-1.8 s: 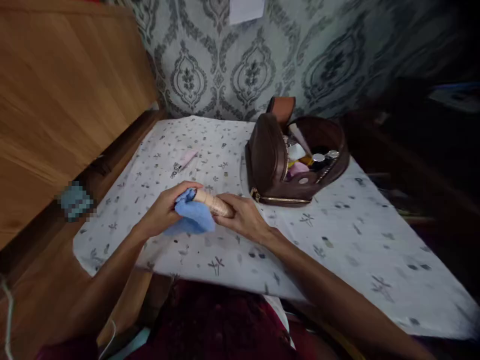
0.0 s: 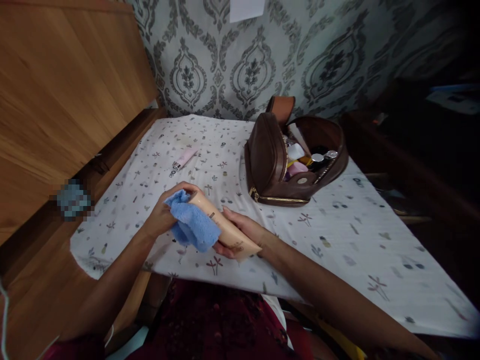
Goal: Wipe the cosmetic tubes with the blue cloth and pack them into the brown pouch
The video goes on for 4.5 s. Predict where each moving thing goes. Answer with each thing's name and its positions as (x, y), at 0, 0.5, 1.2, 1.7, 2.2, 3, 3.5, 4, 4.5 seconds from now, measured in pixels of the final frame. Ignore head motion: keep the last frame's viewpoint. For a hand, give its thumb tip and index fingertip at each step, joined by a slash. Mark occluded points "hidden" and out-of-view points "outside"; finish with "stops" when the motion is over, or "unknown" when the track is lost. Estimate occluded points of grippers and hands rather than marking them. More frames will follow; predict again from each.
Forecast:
blue cloth: (192, 222) (202, 224) (215, 226) (215, 244) (229, 211) (272, 170) stops
peach cosmetic tube: (222, 226) (209, 221) (216, 189) (229, 196) (274, 176) (344, 128) (299, 138) (301, 135) (303, 131)
right hand: (218, 208)/(210, 236) (214, 216)/(202, 223) (216, 197)/(210, 199) (240, 182)/(233, 176) (272, 182)/(260, 170) (348, 107)/(340, 107) (297, 124)/(293, 121) unknown

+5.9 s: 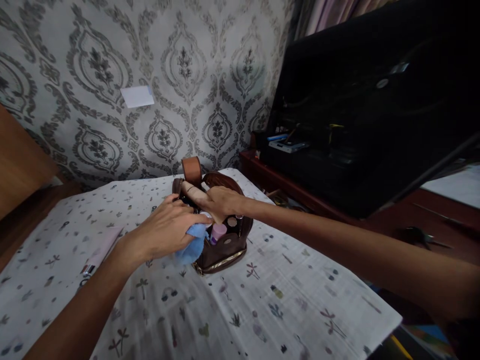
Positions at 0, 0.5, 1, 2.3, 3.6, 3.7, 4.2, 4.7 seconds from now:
blue cloth: (193, 244) (192, 241) (193, 247) (189, 240) (156, 261) (159, 267) (154, 293) (153, 304)
peach cosmetic tube: hidden (202, 201) (198, 196) (204, 205) (207, 203) (205, 205) (207, 204) (207, 211)
left hand: (189, 226)/(210, 226) (192, 224)/(206, 216) (198, 226)/(208, 225) (193, 213)/(196, 213) (150, 243)/(161, 238) (153, 249)/(165, 243) (153, 269)/(162, 269) (152, 284)/(163, 281)

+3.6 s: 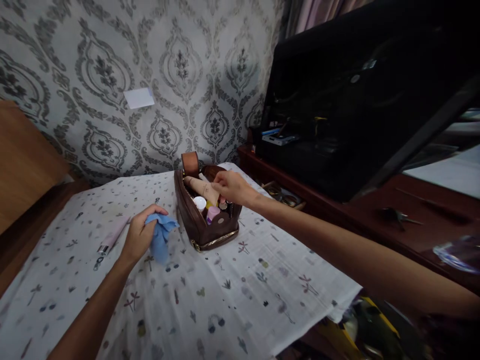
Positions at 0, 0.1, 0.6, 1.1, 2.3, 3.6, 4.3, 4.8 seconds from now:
blue cloth: (161, 235) (164, 240) (160, 261) (160, 270) (160, 273) stops
left hand: (156, 220)/(165, 218) (159, 225)/(169, 222) (159, 242)/(166, 243) (159, 255)/(167, 254) (158, 262)/(168, 259) (153, 268)/(164, 263) stops
right hand: (212, 185)/(212, 190) (209, 190)/(210, 193) (215, 185)/(213, 189) (216, 191)/(213, 196) (214, 194)/(209, 195) (196, 192)/(202, 198) (198, 198)/(204, 201) (197, 202)/(209, 207)

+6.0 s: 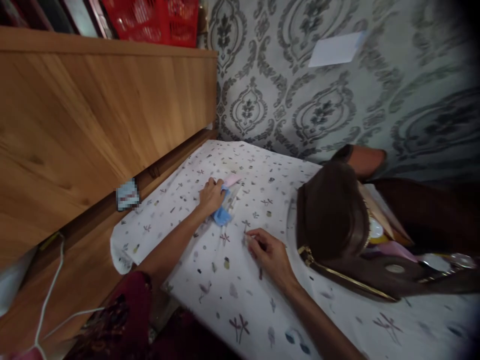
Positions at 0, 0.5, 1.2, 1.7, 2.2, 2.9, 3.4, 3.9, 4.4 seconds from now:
blue cloth: (222, 210) (224, 217) (231, 226) (233, 214) (267, 229) (218, 196) (266, 218) (253, 216) (241, 218)
pink cosmetic tube with silver cap: (228, 184) (231, 191) (257, 210) (256, 208) (252, 211) (258, 220) (264, 227) stops
left hand: (223, 190)/(223, 184) (234, 202)/(229, 194) (232, 241)/(239, 231) (230, 214)/(238, 208) (259, 229)/(269, 227) (211, 191)/(221, 187) (253, 220)/(267, 217) (250, 215)/(260, 212) (241, 208)/(249, 205)
right hand: (248, 236)/(244, 238) (254, 231)/(257, 225) (249, 225)/(258, 214) (253, 223)/(249, 216) (262, 237)/(266, 233) (270, 238)/(270, 229) (271, 234)/(270, 233) (277, 229)/(270, 232) (270, 235)/(272, 234)

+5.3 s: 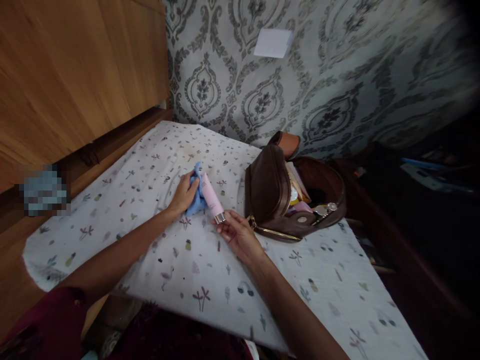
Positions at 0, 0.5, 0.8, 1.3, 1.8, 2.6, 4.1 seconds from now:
blue cloth: (196, 195) (198, 198) (201, 201) (203, 199) (211, 213) (209, 204) (209, 204)
pink cosmetic tube with silver cap: (211, 198) (212, 202) (214, 209) (223, 203) (244, 194) (252, 206) (248, 208)
left hand: (199, 178)/(199, 173) (210, 181)/(207, 188) (214, 185)/(209, 196) (208, 179)/(209, 193) (228, 200)/(229, 208) (220, 193)/(220, 200) (221, 195)/(217, 196)
right hand: (223, 212)/(222, 217) (212, 218)/(208, 218) (211, 219)/(210, 222) (221, 215)/(218, 216) (230, 211)/(237, 207) (244, 206)/(251, 197) (241, 208)/(240, 198)

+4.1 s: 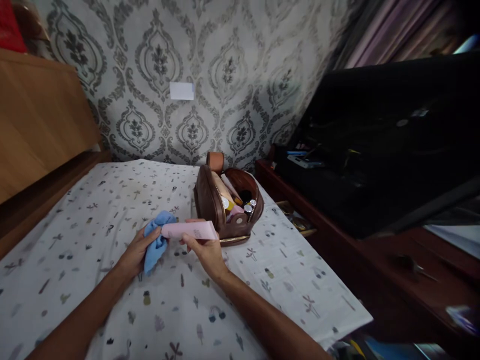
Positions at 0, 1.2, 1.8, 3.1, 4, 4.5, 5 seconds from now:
blue cloth: (156, 240) (162, 264) (163, 259) (158, 264) (157, 259) (159, 260) (141, 232)
pink cosmetic tube with silver cap: (191, 231) (195, 225) (177, 235) (172, 233) (163, 225) (161, 232) (160, 237)
left hand: (165, 227)/(165, 228) (174, 238)/(177, 248) (173, 234)/(173, 244) (170, 240)/(176, 241) (163, 243)/(174, 234) (161, 229)/(170, 232) (139, 213)/(142, 216)
right hand: (182, 234)/(184, 223) (182, 234)/(182, 231) (174, 242)/(168, 232) (167, 255)/(179, 220) (168, 246)/(175, 232) (167, 254)/(173, 234) (169, 256)/(172, 239)

